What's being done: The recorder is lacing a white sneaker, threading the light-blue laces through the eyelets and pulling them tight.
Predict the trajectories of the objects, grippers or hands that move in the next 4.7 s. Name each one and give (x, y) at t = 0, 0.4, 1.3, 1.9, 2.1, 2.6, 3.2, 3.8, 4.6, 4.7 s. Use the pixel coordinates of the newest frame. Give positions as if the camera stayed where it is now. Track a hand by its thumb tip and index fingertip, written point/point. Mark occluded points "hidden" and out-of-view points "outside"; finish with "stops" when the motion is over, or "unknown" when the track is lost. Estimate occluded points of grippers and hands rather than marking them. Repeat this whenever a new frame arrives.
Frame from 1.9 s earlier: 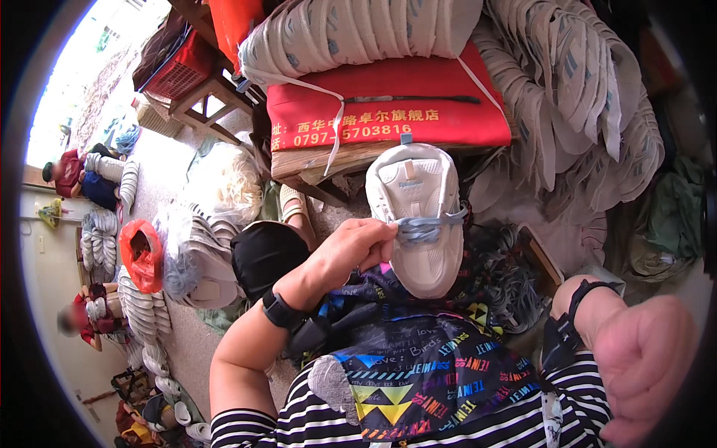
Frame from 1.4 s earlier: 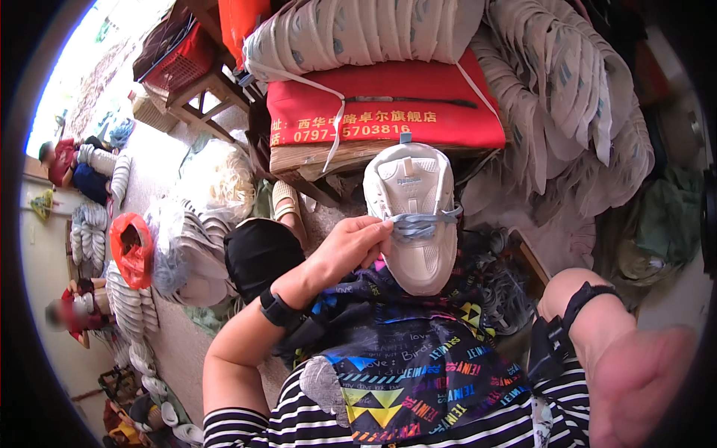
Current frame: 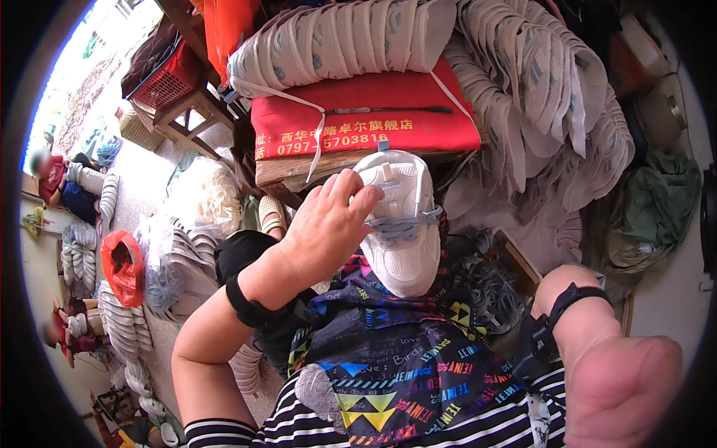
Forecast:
light-blue shoelace: (398, 227) (398, 228) (406, 229) (395, 227) (396, 226) (400, 227) (392, 226) (373, 224) (384, 232) (383, 234)
left hand: (365, 230)/(376, 198) (360, 229)/(368, 212) (390, 212)/(386, 208) (348, 207)/(358, 202) (355, 210)/(360, 199) (369, 207)/(374, 199) (366, 206)/(370, 203) (333, 212)/(336, 205) (364, 222)/(360, 218) (365, 219)/(361, 216)
right hand: outside outside (604, 444)/outside (434, 212)/(428, 199) (430, 216)/(430, 206) (409, 198)/(413, 199) (408, 208)/(407, 198) (394, 206)/(388, 184) (351, 173)/(345, 171) (333, 157)/(325, 154)

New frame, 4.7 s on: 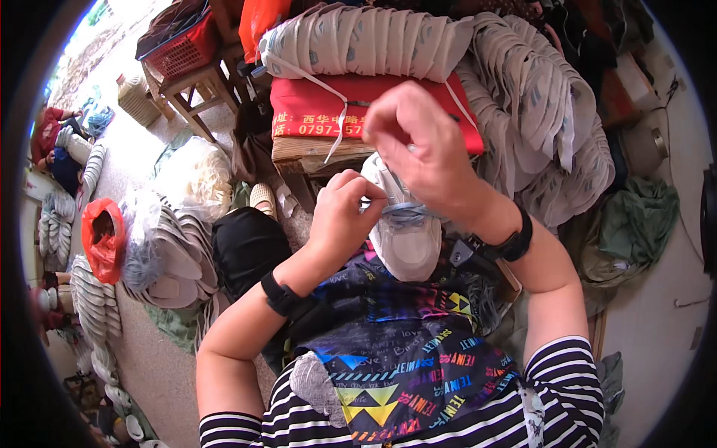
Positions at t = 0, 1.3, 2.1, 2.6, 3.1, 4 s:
left hand: (378, 203)/(375, 200) (397, 200)/(392, 191) (402, 195)/(398, 188) (394, 191)/(396, 178) (400, 199)/(402, 189) (368, 206)/(367, 196)
right hand: (378, 131)/(375, 126) (431, 189)/(434, 179) (431, 195)/(435, 184) (429, 192)/(434, 181) (431, 197)/(434, 187) (485, 171)/(491, 168)

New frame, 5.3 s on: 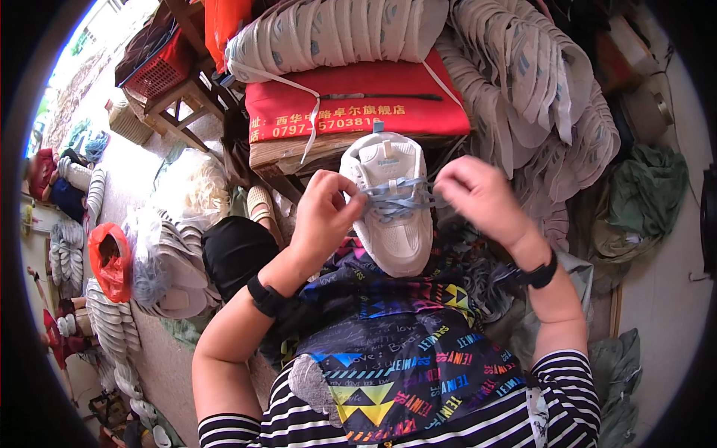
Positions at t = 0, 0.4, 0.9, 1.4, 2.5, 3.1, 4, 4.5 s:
left hand: (361, 200)/(353, 188) (349, 182)/(351, 190) (245, 171)/(245, 162) (150, 180)/(146, 180) (361, 198)/(355, 192) (361, 188)/(351, 200) (235, 162)/(246, 173) (150, 211)/(152, 207)
right hand: (444, 185)/(445, 181) (422, 210)/(426, 202) (436, 229)/(432, 231) (428, 204)/(425, 198) (415, 194)/(415, 185) (402, 190)/(407, 183) (455, 163)/(453, 158) (569, 149)/(567, 141)

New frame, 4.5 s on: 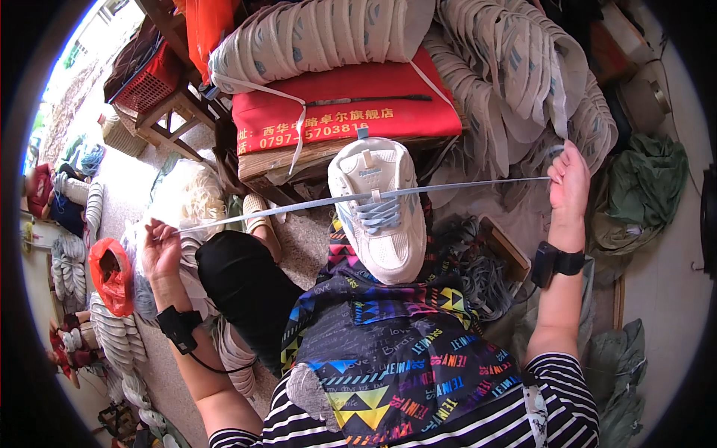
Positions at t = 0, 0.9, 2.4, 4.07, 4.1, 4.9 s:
light-blue shoelace: (378, 206) (379, 211) (380, 210) (380, 211) (379, 210) (366, 225)
left hand: (146, 224)/(148, 221) (334, 200)/(342, 200) (340, 204)/(346, 176) (357, 169)/(366, 176) (353, 167)/(363, 175) (335, 151)/(356, 140)
right hand: (566, 145)/(564, 137) (425, 182)/(418, 176) (420, 195)/(419, 195) (404, 194)/(407, 181) (402, 194)/(408, 181) (350, 197)/(339, 165)

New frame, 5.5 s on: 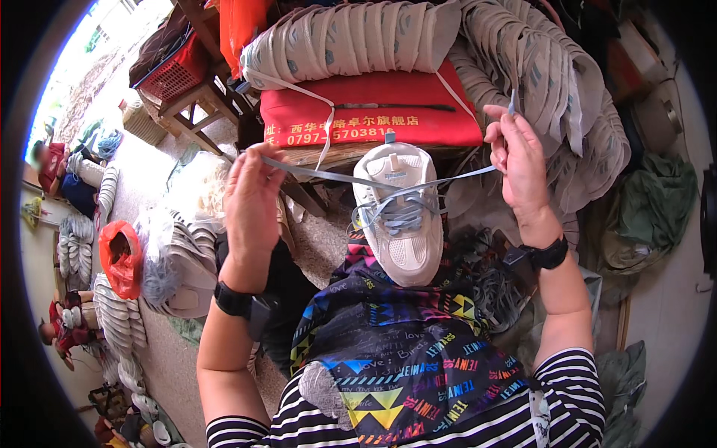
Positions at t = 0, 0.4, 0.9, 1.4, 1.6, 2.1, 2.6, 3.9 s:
left hand: (248, 152)/(263, 145) (365, 226)/(357, 217) (334, 188)/(341, 194) (196, 164)/(207, 155) (288, 174)/(294, 165) (293, 176)/(301, 170) (272, 179)/(280, 173) (350, 190)/(352, 191)
right hand: (507, 114)/(488, 110) (523, 121)/(502, 115) (601, 116)/(588, 102) (560, 114)/(546, 103) (449, 165)/(445, 162) (431, 208)/(427, 198) (430, 215)/(429, 202) (438, 185)/(438, 180)

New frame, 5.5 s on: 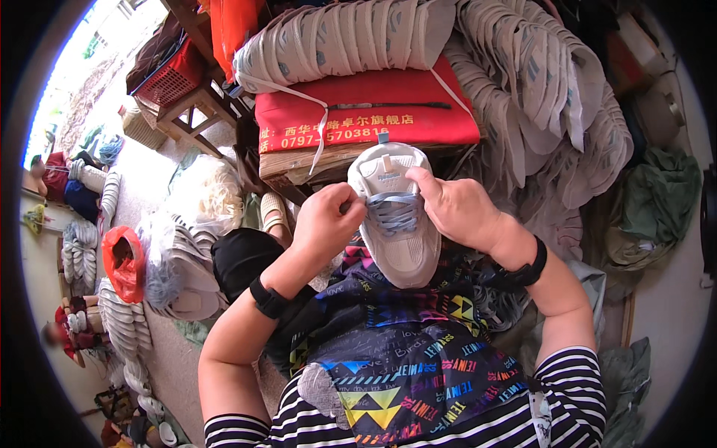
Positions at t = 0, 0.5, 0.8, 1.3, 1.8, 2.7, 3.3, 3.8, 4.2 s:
light-blue shoelace: (394, 211) (394, 211) (393, 212) (396, 211) (389, 213) (392, 228) (394, 208) stops
left hand: (359, 204)/(355, 207) (357, 201)/(366, 174) (359, 204)/(364, 184) (371, 202)/(367, 195) (388, 172)/(378, 160) (400, 217)/(405, 201) (270, 160)/(289, 175) (310, 173)/(329, 174) (344, 189)/(353, 198)
right hand: (428, 195)/(414, 168) (432, 179)/(424, 169) (425, 189)/(426, 176) (415, 184)/(423, 179) (401, 190)/(396, 190) (387, 212)/(377, 207) (479, 127)/(472, 110) (437, 181)/(440, 178) (434, 182)/(438, 177)

